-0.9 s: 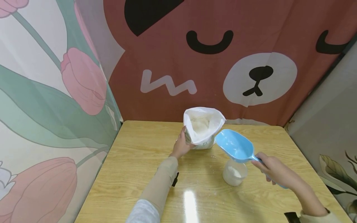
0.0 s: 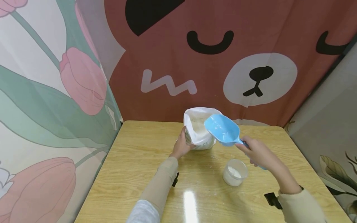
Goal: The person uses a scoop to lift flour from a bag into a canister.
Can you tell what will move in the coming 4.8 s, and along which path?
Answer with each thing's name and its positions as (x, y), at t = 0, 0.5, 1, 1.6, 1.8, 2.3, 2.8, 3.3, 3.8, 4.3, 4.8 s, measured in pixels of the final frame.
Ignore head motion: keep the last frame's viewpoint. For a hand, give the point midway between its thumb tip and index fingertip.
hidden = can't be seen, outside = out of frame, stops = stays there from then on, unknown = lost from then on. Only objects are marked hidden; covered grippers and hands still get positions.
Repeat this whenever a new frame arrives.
blue plastic scoop: (225, 131) (218, 126) (213, 123) (208, 122) (208, 123) (208, 123) (210, 120) (207, 117) (206, 116) (203, 119) (201, 121)
right hand: (239, 147) (231, 140) (225, 135) (221, 134) (221, 135) (218, 134) (216, 133) (213, 128) (212, 128) (208, 131) (207, 130)

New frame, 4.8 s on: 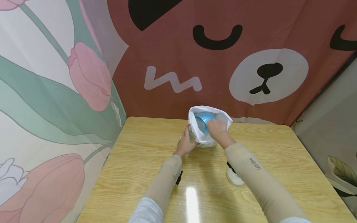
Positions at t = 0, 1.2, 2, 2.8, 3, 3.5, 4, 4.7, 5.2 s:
blue plastic scoop: (207, 119) (210, 124) (212, 124) (214, 124) (215, 124) (217, 125) stops
right hand: (213, 129) (217, 127) (222, 127) (224, 127) (225, 128) (228, 130) (229, 130) (231, 131) (232, 134)

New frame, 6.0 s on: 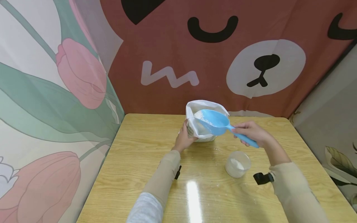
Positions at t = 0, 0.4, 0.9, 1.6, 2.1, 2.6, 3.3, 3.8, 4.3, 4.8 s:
blue plastic scoop: (218, 123) (222, 125) (232, 128) (247, 135) (258, 145) (264, 156) (262, 161) (259, 160) (258, 158) (258, 156)
right hand: (232, 131) (237, 133) (247, 138) (264, 145) (277, 156) (283, 165) (277, 168) (275, 167) (273, 164) (272, 162)

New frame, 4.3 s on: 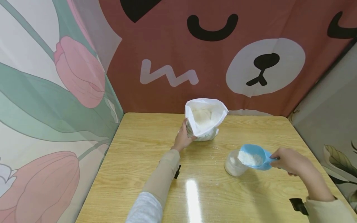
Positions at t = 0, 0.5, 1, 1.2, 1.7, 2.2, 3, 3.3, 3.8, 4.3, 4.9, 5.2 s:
blue plastic scoop: (257, 157) (257, 155) (256, 156) (256, 156) (255, 155) (255, 154) (256, 156) (256, 157) (256, 155) (256, 150) (255, 137) (252, 131)
right hand: (273, 162) (271, 161) (270, 161) (270, 162) (268, 164) (269, 164) (271, 163) (272, 164) (273, 169) (271, 164) (269, 150) (267, 145)

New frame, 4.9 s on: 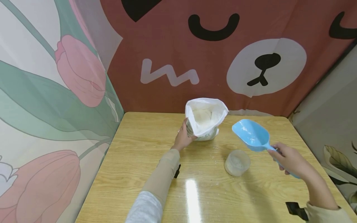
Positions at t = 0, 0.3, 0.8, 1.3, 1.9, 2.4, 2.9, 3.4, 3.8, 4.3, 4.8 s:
blue plastic scoop: (255, 137) (253, 131) (243, 123) (228, 119) (218, 116) (214, 113) (210, 120) (211, 113) (211, 111) (205, 115) (202, 117)
right hand: (270, 150) (268, 145) (257, 138) (243, 132) (232, 127) (228, 125) (224, 128) (218, 123) (213, 123) (211, 124) (210, 123)

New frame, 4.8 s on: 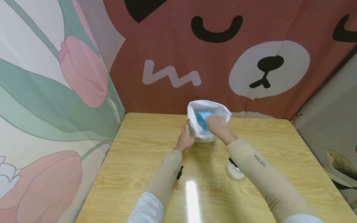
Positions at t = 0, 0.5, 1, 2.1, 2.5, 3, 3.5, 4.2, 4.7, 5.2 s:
blue plastic scoop: (204, 119) (206, 120) (208, 119) (211, 120) (212, 120) (213, 121) (214, 121) (215, 122) (216, 121) (221, 122)
right hand: (212, 125) (217, 124) (218, 123) (220, 125) (222, 125) (224, 126) (225, 127) (227, 129) (229, 129) (233, 130)

